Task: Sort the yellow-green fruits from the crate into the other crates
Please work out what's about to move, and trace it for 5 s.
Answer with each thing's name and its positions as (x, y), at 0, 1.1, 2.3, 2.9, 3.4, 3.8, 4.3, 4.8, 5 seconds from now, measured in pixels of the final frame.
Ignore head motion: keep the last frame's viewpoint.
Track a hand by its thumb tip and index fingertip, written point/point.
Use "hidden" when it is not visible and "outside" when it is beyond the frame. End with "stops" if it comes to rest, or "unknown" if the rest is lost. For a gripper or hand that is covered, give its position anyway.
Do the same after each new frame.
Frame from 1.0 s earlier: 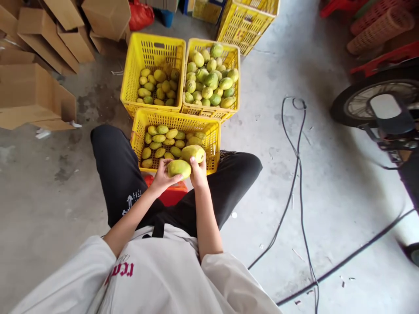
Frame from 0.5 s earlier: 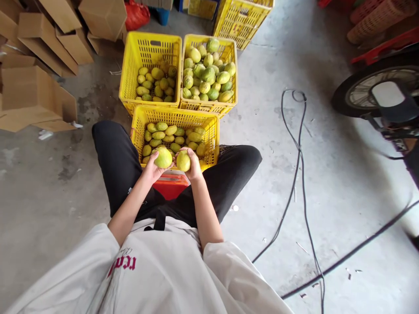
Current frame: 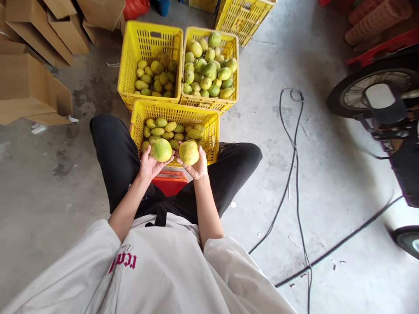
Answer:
yellow-green mango: (161, 150) (165, 153) (167, 153) (170, 156) (169, 151) (171, 155) (170, 151) (170, 156) (172, 156)
left hand: (150, 141)/(160, 138) (159, 141)/(166, 144) (161, 144)/(165, 144) (172, 149)/(167, 148) (163, 144)/(165, 138) (172, 149)/(171, 140) (164, 146)/(167, 140) (168, 147)/(168, 146) (165, 148)/(168, 145)
right hand: (192, 143)/(184, 142) (185, 141)/(183, 146) (187, 148)/(187, 142) (181, 151)/(188, 143) (189, 144)/(188, 145) (185, 145)/(185, 145) (193, 138)/(186, 140) (182, 145)/(187, 146) (184, 144)/(189, 144)

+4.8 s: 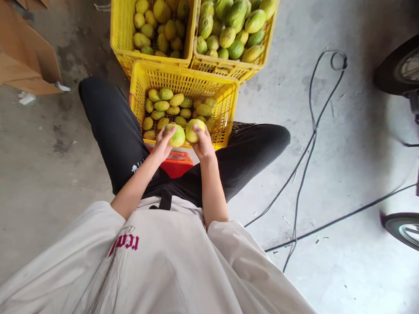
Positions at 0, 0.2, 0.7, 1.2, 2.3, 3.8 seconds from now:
right hand: (189, 123)/(195, 124) (192, 122)/(197, 121) (187, 125)/(190, 125) (187, 123)/(193, 125) (192, 126)/(194, 121) (181, 131)/(190, 126)

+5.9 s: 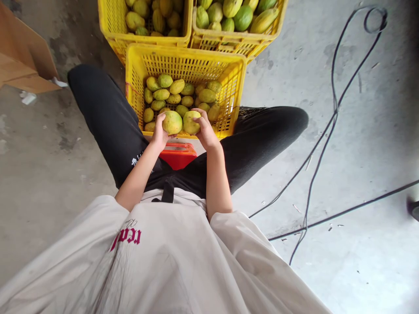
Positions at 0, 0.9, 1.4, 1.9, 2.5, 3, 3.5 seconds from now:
left hand: (161, 107)/(168, 110) (174, 112)/(176, 109) (167, 104)/(172, 109) unknown
right hand: (188, 115)/(191, 112) (189, 110)/(191, 107) (189, 115)/(193, 108) (182, 124)/(192, 113) (189, 116)/(193, 112) (183, 118)/(193, 114) (184, 117)/(191, 115)

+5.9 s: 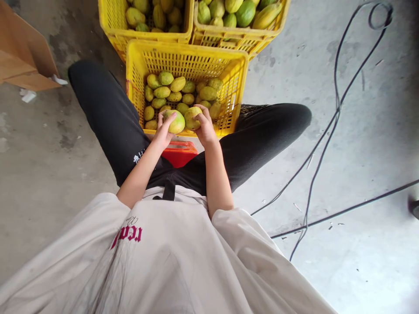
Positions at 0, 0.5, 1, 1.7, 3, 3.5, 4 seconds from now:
left hand: (176, 107)/(170, 110) (173, 106)/(167, 108) (164, 104)/(172, 107) (168, 99)/(171, 103) (170, 114)/(174, 104) (171, 105)/(170, 107) (165, 103)/(170, 103)
right hand: (189, 114)/(192, 107) (190, 108)/(191, 107) (187, 101)/(186, 108) (189, 98)/(188, 109) (194, 104)/(198, 109) (188, 107)/(197, 109) (192, 108)/(196, 108)

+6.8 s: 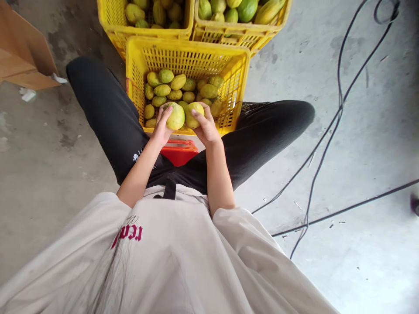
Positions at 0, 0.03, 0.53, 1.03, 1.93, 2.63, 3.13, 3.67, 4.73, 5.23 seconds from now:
yellow-green mango: (174, 115) (174, 115) (175, 116) (177, 117) (177, 118) (175, 117) (175, 118) (176, 118) (175, 121) (172, 128)
yellowish mango: (194, 114) (194, 114) (195, 112) (197, 116) (198, 116) (194, 114) (195, 115) (194, 112) (192, 113) (187, 128)
right hand: (189, 99)/(194, 104) (191, 98)/(195, 104) (195, 100)/(196, 102) (189, 101)/(197, 103) (187, 110)/(197, 106) (197, 103)/(200, 104) (188, 109)/(195, 104) (187, 110)/(195, 101) (187, 105)/(189, 98) (183, 104)/(191, 105)

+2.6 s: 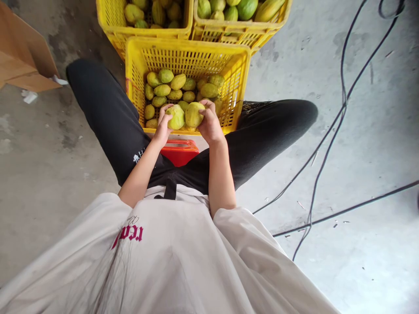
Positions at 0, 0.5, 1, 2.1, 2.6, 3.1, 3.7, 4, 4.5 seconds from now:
yellow-green mango: (175, 117) (175, 119) (176, 118) (175, 122) (172, 128) (171, 127) (149, 21) outside hidden
yellowish mango: (194, 114) (195, 115) (194, 112) (192, 113) (187, 128) hidden hidden hidden hidden
left hand: (174, 108)/(172, 106) (180, 113)/(175, 107) (174, 107)/(171, 104) (173, 107)/(169, 109) (167, 115)/(165, 118) (166, 117)/(165, 120) (123, 9)/(139, 4) (152, 15)/(158, 20) (186, 135)/(176, 133)
right hand: (197, 103)/(200, 104) (188, 109)/(195, 104) (186, 110)/(195, 101) (187, 105)/(189, 98) (183, 104)/(191, 105) (216, 61)/(224, 59) (207, 96)/(212, 96) (199, 96)/(204, 95) (186, 122)/(187, 117)

